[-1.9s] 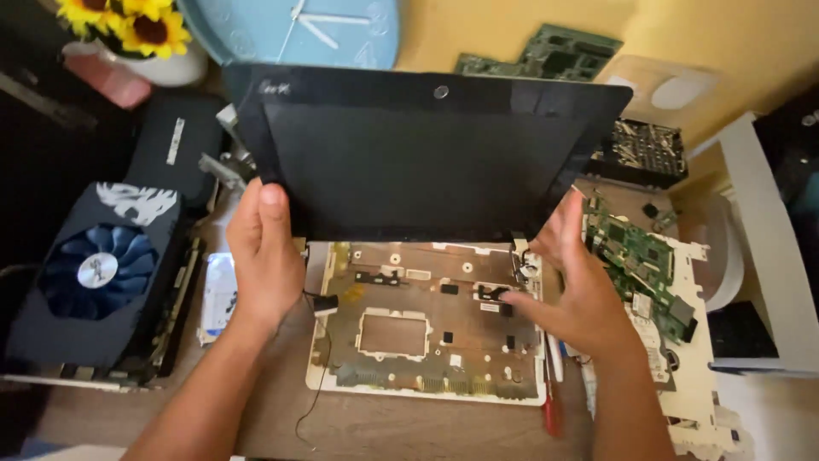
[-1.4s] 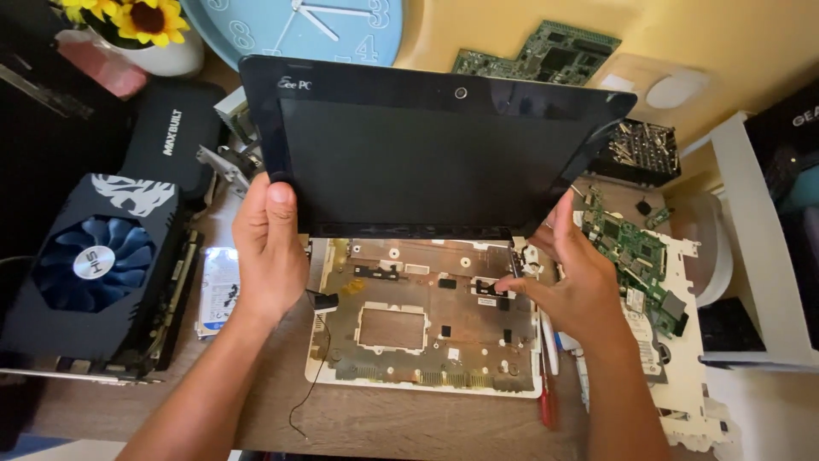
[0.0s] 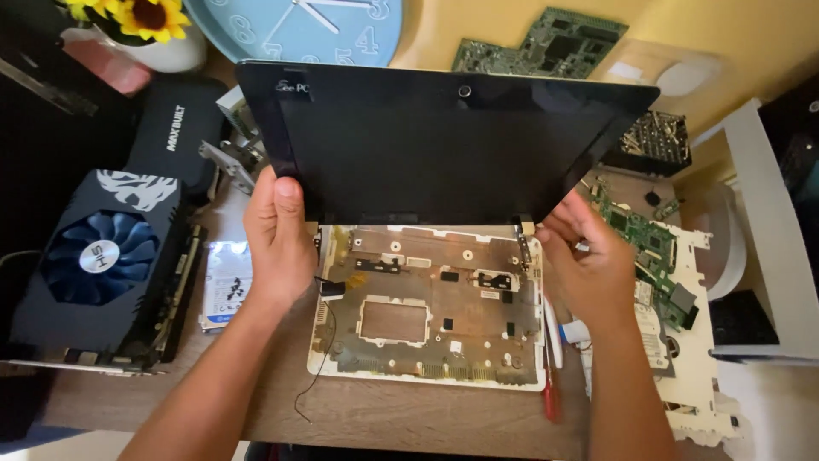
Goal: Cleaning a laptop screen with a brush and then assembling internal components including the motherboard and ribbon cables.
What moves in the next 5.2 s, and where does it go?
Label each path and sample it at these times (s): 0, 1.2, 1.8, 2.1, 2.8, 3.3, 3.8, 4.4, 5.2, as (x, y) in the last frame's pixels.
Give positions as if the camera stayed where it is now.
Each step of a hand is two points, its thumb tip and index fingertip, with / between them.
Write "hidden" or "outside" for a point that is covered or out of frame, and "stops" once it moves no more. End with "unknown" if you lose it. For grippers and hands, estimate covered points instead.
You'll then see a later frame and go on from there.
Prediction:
black Eee PC laptop screen: (435, 154) (465, 181) (467, 167) (470, 174) (471, 178) (467, 179) (465, 172) (464, 179) (459, 177)
left hand: (276, 184)/(307, 174) (328, 183)/(345, 173) (331, 178)/(353, 150) (328, 188)/(351, 163) (335, 245)/(344, 157) (339, 235)/(341, 146) (340, 109)/(364, 115) (342, 117)/(365, 112) (319, 127)/(309, 167)
right hand: (546, 232)/(564, 182) (545, 236)/(563, 231) (539, 229)/(558, 228) (539, 229)/(558, 227) (543, 232)/(560, 229) (542, 232)/(556, 226) (540, 230)/(553, 230) (572, 335)/(572, 315) (448, 386)/(446, 379)

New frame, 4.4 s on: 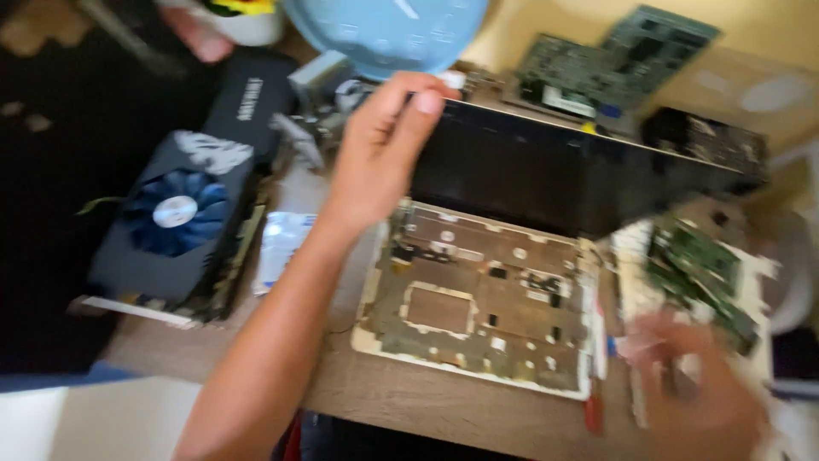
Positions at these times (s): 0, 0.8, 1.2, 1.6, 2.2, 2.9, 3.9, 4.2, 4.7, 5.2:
black Eee PC laptop screen: (544, 173) (534, 171) (536, 169) (538, 166) (515, 169) (529, 175) stops
narrow green circuit board with ports: (704, 301) (704, 301) (704, 301) (704, 301) (704, 301) (721, 292) (704, 380) (656, 374) (580, 350) (585, 327)
left hand: (430, 99)/(448, 97) (403, 108)/(383, 148) (405, 110)/(411, 139) (404, 112)/(431, 106) (403, 115)/(391, 138) (408, 122)/(388, 154) (404, 123)/(384, 160) (406, 124)/(385, 160) (406, 123)/(389, 158) (406, 124)/(403, 149)
right hand: (627, 349)/(626, 328) (489, 383)/(489, 377) (488, 387)/(488, 378) (491, 385)/(491, 377) (791, 418)/(786, 413) (720, 307)/(731, 294) (706, 390)/(716, 373) (671, 388)/(661, 367) (589, 390)/(585, 347) (593, 359)/(594, 320)

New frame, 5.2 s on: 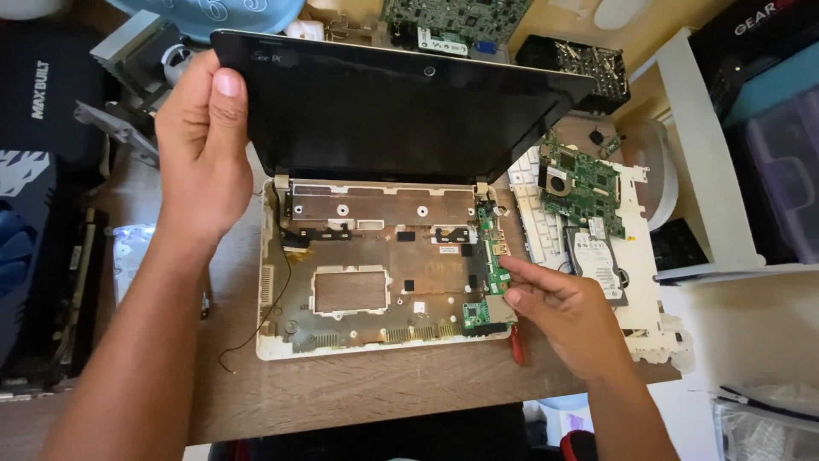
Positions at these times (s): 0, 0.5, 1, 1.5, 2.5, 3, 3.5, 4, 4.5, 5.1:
narrow green circuit board with ports: (491, 266) (489, 264) (489, 263) (489, 260) (493, 255) (486, 258) (509, 260) (530, 259) (513, 254) (517, 235)
left hand: (228, 77)/(244, 112) (227, 76)/(227, 124) (227, 76)/(229, 126) (231, 78)/(229, 129) (229, 85)/(248, 107) (230, 84)/(252, 110) (232, 80)/(250, 113) (231, 78)/(235, 129) (228, 76)/(217, 131) (228, 74)/(215, 130)
right hand: (507, 294)/(504, 257) (504, 290)/(500, 251) (492, 282)/(494, 247) (492, 268)/(495, 238) (502, 226)/(510, 224) (474, 252)/(504, 209) (505, 243)/(511, 190) (526, 236)/(529, 188) (496, 232)/(509, 195) (498, 224)/(520, 186)

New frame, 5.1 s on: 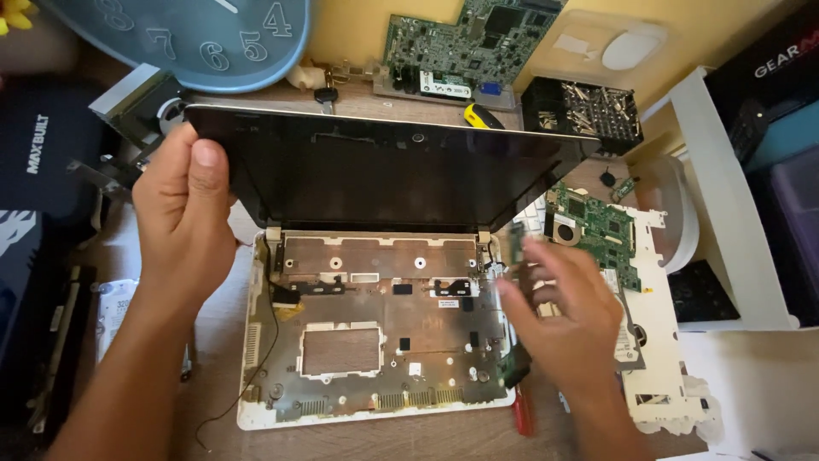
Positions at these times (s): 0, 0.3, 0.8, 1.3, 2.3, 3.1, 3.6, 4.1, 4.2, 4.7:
narrow green circuit board with ports: (518, 301) (493, 310) (497, 313) (520, 296) (491, 314) (487, 319) stops
right hand: (500, 283)/(522, 244) (476, 291)/(489, 253) (480, 293)/(490, 253) (502, 278)/(521, 235) (482, 290)/(490, 251) (475, 285)/(487, 253) (472, 287)/(486, 253) (479, 297)/(487, 254) stops

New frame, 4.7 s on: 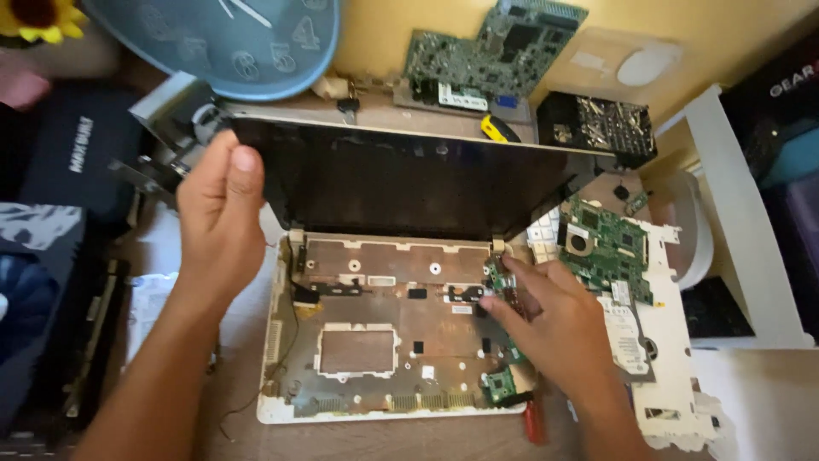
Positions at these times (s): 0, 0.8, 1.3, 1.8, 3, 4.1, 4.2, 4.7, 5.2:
narrow green circuit board with ports: (504, 327) (541, 301) (497, 318) (501, 323) stops
left hand: (243, 150)/(235, 196) (244, 150)/(241, 195) (242, 150)/(239, 196) (238, 150)/(235, 196) (245, 148)/(234, 194) (473, 299)/(478, 294) (479, 295)/(479, 294) (483, 287)/(475, 296) (480, 290)/(482, 282)
right hand: (489, 303)/(506, 256) (532, 280)/(549, 239) (490, 291)/(503, 258) (489, 299)/(506, 263) (553, 274)/(563, 230) (592, 179)/(594, 133) (593, 180)/(595, 132) (581, 185)/(596, 134) (576, 185)/(594, 137)

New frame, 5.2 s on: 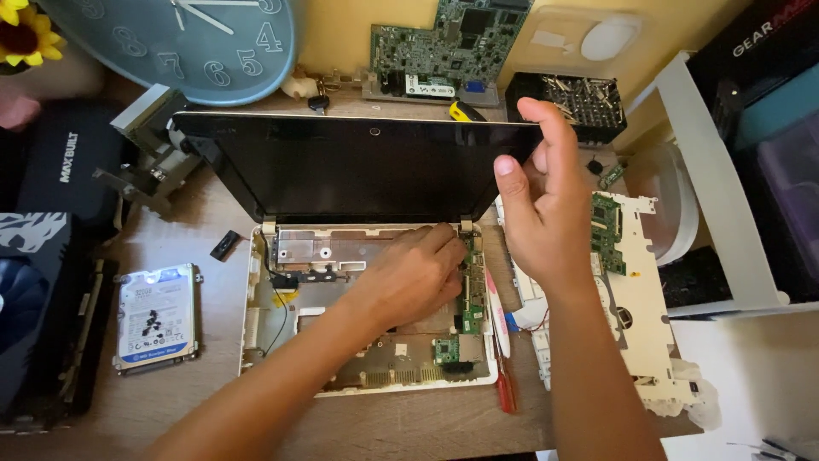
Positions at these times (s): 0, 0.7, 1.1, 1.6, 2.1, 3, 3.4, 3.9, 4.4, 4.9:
black Eee PC laptop screen: (365, 166) (364, 167) (364, 167) (365, 164) (363, 158) (366, 147) (365, 148) (363, 149) (359, 142) (359, 142)
narrow green circuit board with ports: (472, 301) (471, 305) (470, 306) (471, 302) (471, 302) (475, 304) (474, 306) (474, 310) (475, 310) (511, 287)
left hand: (447, 270)/(448, 262) (443, 268)/(445, 266) (439, 282)/(448, 278) (448, 283)/(455, 285) (442, 283)/(449, 283) (450, 286)/(440, 291) (449, 286)/(440, 291) (448, 287)/(446, 289) (438, 291)/(433, 290) (434, 287)/(429, 289)
right hand: (507, 156)/(522, 109) (504, 159)/(522, 110) (502, 161)/(523, 109) (499, 161)/(525, 104) (499, 159)/(535, 91) (478, 144)/(492, 100) (478, 139)/(482, 105) (477, 146)/(489, 110) (462, 288)/(491, 241) (497, 263)/(509, 220)

